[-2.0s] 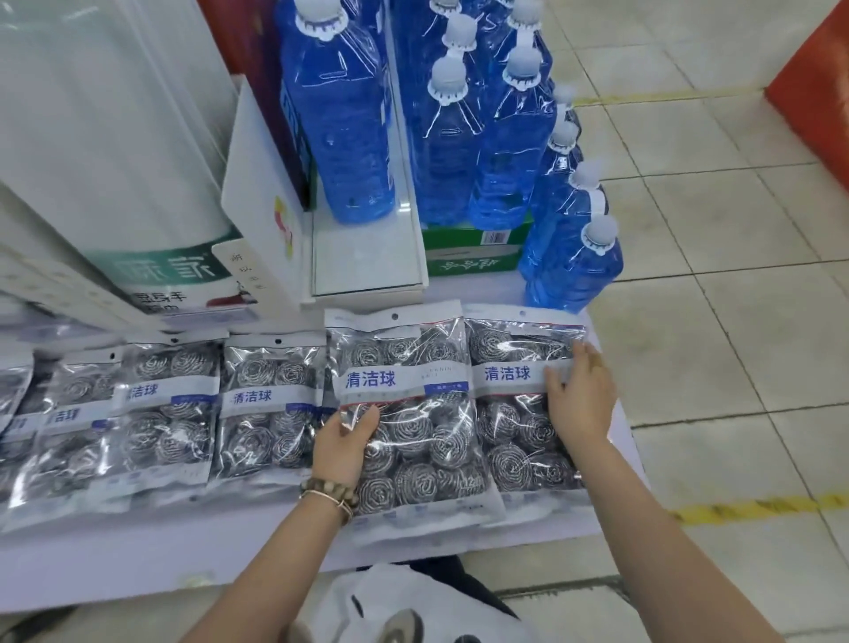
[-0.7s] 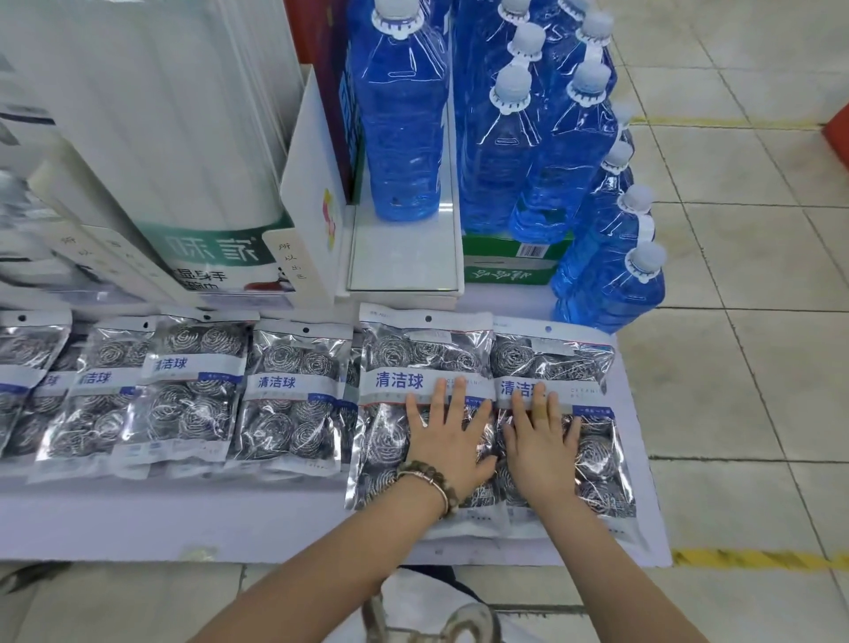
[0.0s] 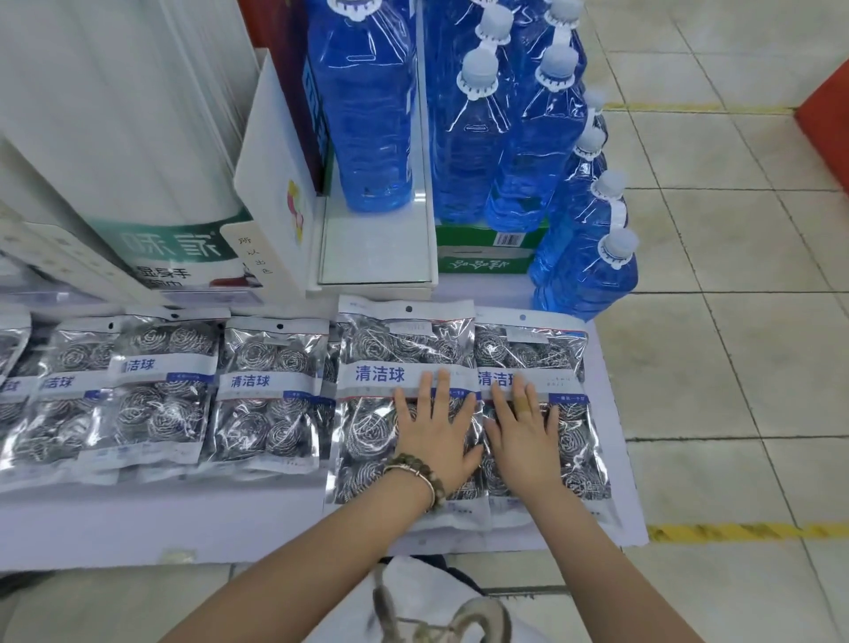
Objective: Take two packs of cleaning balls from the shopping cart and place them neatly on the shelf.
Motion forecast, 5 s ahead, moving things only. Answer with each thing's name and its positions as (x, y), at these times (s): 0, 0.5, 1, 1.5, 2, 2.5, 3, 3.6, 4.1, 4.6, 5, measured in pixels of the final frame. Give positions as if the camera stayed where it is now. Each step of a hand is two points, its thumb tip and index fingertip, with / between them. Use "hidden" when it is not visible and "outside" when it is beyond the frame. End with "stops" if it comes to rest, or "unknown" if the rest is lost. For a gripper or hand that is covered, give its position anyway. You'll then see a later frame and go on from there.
left hand: (482, 438)/(471, 385) (479, 426)/(467, 372) (468, 440)/(454, 384) (350, 449)/(347, 424) outside outside outside outside outside outside outside
right hand: (488, 416)/(494, 379) (493, 412)/(502, 379) (484, 413)/(499, 382) (380, 434)/(374, 396) (33, 636)/(30, 592) outside outside outside outside outside outside

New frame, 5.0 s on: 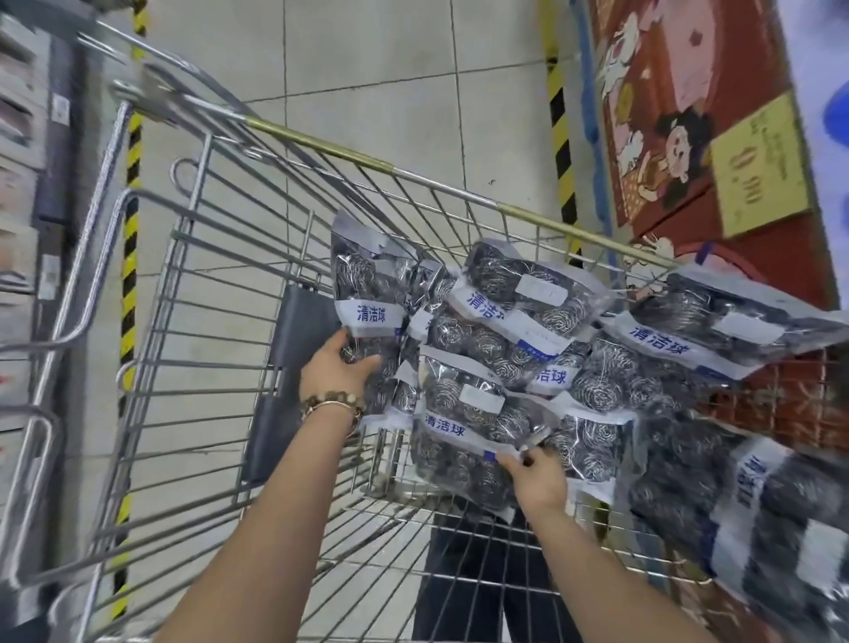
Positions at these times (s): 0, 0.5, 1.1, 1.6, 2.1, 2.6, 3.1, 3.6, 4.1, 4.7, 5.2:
pack of steel cleaning balls: (371, 318) (344, 331) (346, 368) (529, 389) (690, 471) outside outside hidden hidden hidden hidden
pack of steel cleaning balls: (471, 435) (513, 416) (695, 428) outside outside outside hidden hidden hidden hidden hidden
left hand: (374, 353)/(347, 327) (340, 367)/(320, 339) (321, 441)/(312, 429) (473, 467)/(478, 440) (669, 483)/(662, 517) outside unknown
right hand: (499, 451)/(515, 449) (546, 423)/(560, 444) (792, 448)/(761, 440) outside outside outside unknown

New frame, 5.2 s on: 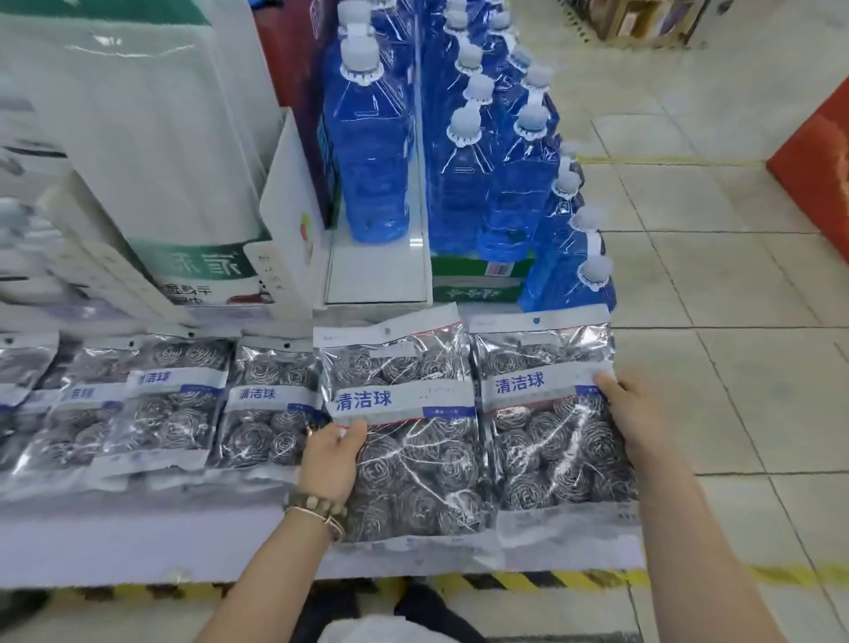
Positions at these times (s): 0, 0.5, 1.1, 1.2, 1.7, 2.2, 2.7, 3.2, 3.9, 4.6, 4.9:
left hand: (361, 413)/(352, 449) (380, 394)/(376, 416) (462, 426)/(432, 375) (476, 434)/(446, 381) (461, 435)/(436, 382) (473, 433)/(449, 381) (439, 432)/(433, 397) (163, 542)/(155, 507) outside outside outside
right hand: (595, 373)/(584, 378) (577, 381)/(580, 380) (511, 409)/(531, 376) (500, 415)/(516, 380) (494, 415)/(513, 381) (492, 415)/(512, 382) (484, 420)/(485, 394) (241, 488)/(233, 451) outside outside outside

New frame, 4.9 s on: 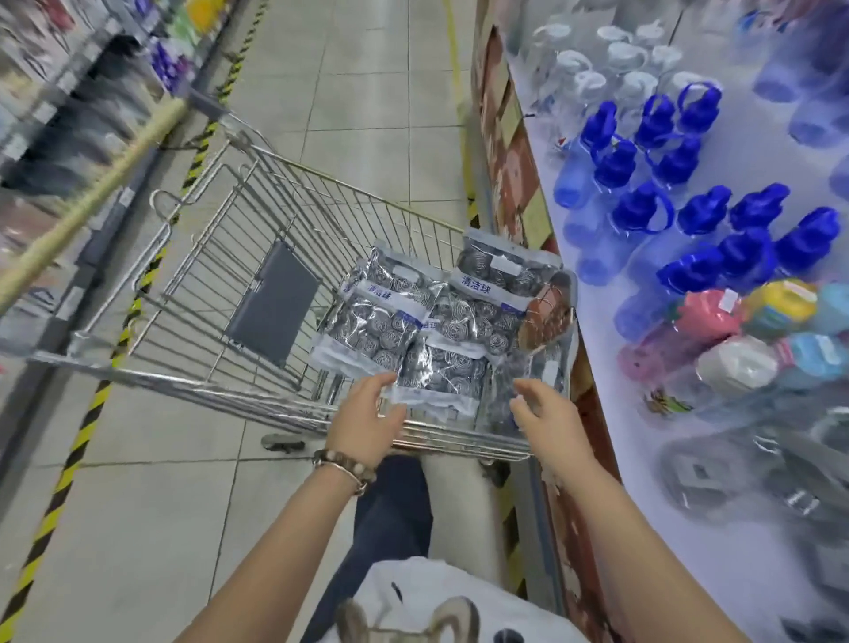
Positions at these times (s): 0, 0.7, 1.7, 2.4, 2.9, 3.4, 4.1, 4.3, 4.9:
pack of steel cleaning balls: (382, 316) (391, 302) (388, 314) (399, 288) (480, 298) (530, 383) outside outside hidden
pack of steel cleaning balls: (494, 294) (494, 294) (479, 316) (539, 317) (625, 372) (623, 565) outside outside hidden
left hand: (402, 401)/(397, 372) (374, 301)/(362, 294) (375, 309)/(350, 305) (377, 271)/(358, 275) (463, 256)/(439, 267) (530, 331)/(499, 343) outside outside unknown
right hand: (511, 399)/(510, 381) (492, 305)/(513, 313) (482, 322)/(498, 322) (560, 312)/(571, 324) (676, 382)/(679, 384) (678, 633)/(676, 633) outside unknown

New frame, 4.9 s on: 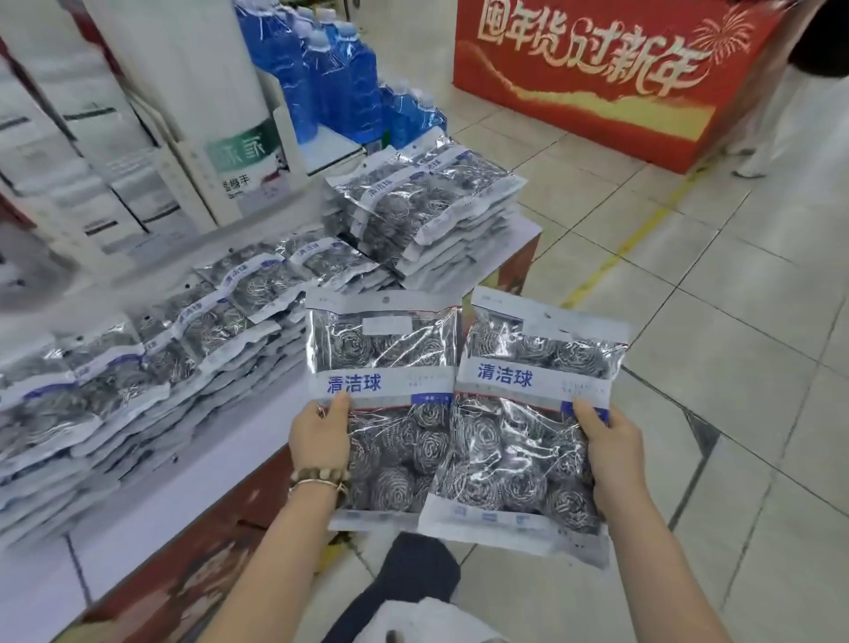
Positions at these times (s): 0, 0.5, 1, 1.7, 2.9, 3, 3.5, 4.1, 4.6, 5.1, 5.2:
pack of steel cleaning balls: (385, 404) (397, 240) (394, 182) (394, 187) (402, 172) stops
pack of steel cleaning balls: (533, 418) (527, 251) (499, 161) (461, 157) (453, 169) (453, 170) (457, 152) stops
left hand: (342, 390)/(340, 423) (360, 225)/(362, 248) (359, 174)/(365, 189) (364, 170)/(376, 189) (438, 158)/(402, 149) (440, 160)/(402, 151) (442, 159)/(410, 147) (440, 167)/(410, 152) (424, 155)/(409, 156) (408, 237)/(394, 237) (403, 260)/(389, 263)
right hand: (576, 400)/(569, 399) (557, 223)/(554, 228) (516, 133)/(514, 137) (463, 133)/(460, 140) (454, 151)/(456, 151) (457, 152)/(460, 146) (443, 139)/(430, 141) (435, 156)/(427, 147) (435, 156)/(422, 153) (407, 199)/(390, 200) (398, 220)/(378, 223)

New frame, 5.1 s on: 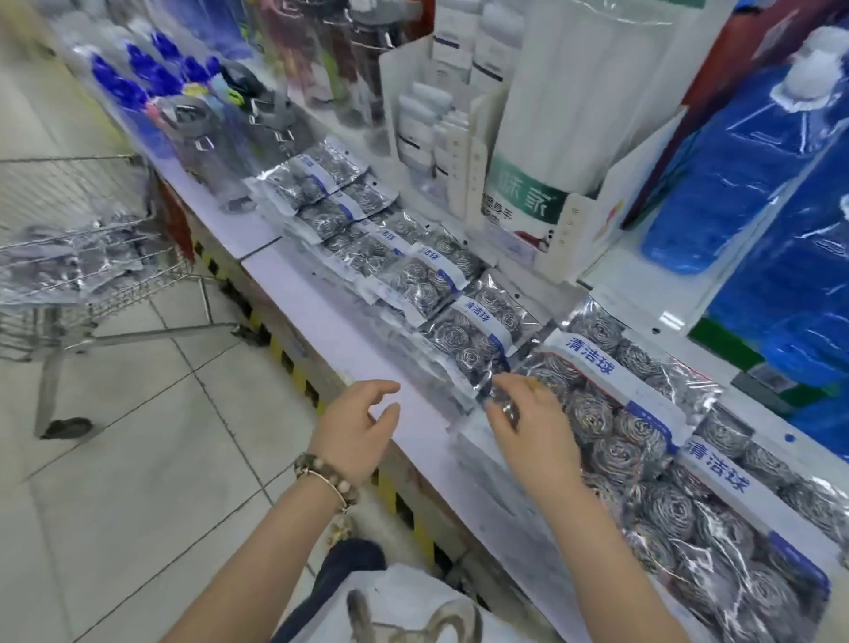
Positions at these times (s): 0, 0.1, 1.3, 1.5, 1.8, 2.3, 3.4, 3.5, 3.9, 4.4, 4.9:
pack of steel cleaning balls: hidden hidden (41, 262) (41, 262) (41, 262) (41, 262) (45, 258) (41, 253) (30, 248) outside outside
pack of steel cleaning balls: hidden hidden (110, 246) (110, 246) (110, 246) (110, 246) (111, 244) (111, 245) (101, 236) (61, 189) (25, 136)
left hand: (395, 401)/(401, 383) (350, 395)/(355, 380) (8, 304)/(10, 301) outside outside outside (35, 253)/(22, 269) (37, 251)/(27, 261) (19, 245)/(17, 255) outside outside
right hand: (488, 401)/(490, 378) (437, 389)/(437, 364) (121, 261)/(129, 255) (80, 219)/(87, 216) (67, 200)/(76, 200) (29, 180)/(42, 182) (112, 241)/(140, 241) (112, 242)/(139, 243) (102, 234)/(125, 235) (71, 187)/(88, 187) (42, 137)/(54, 136)

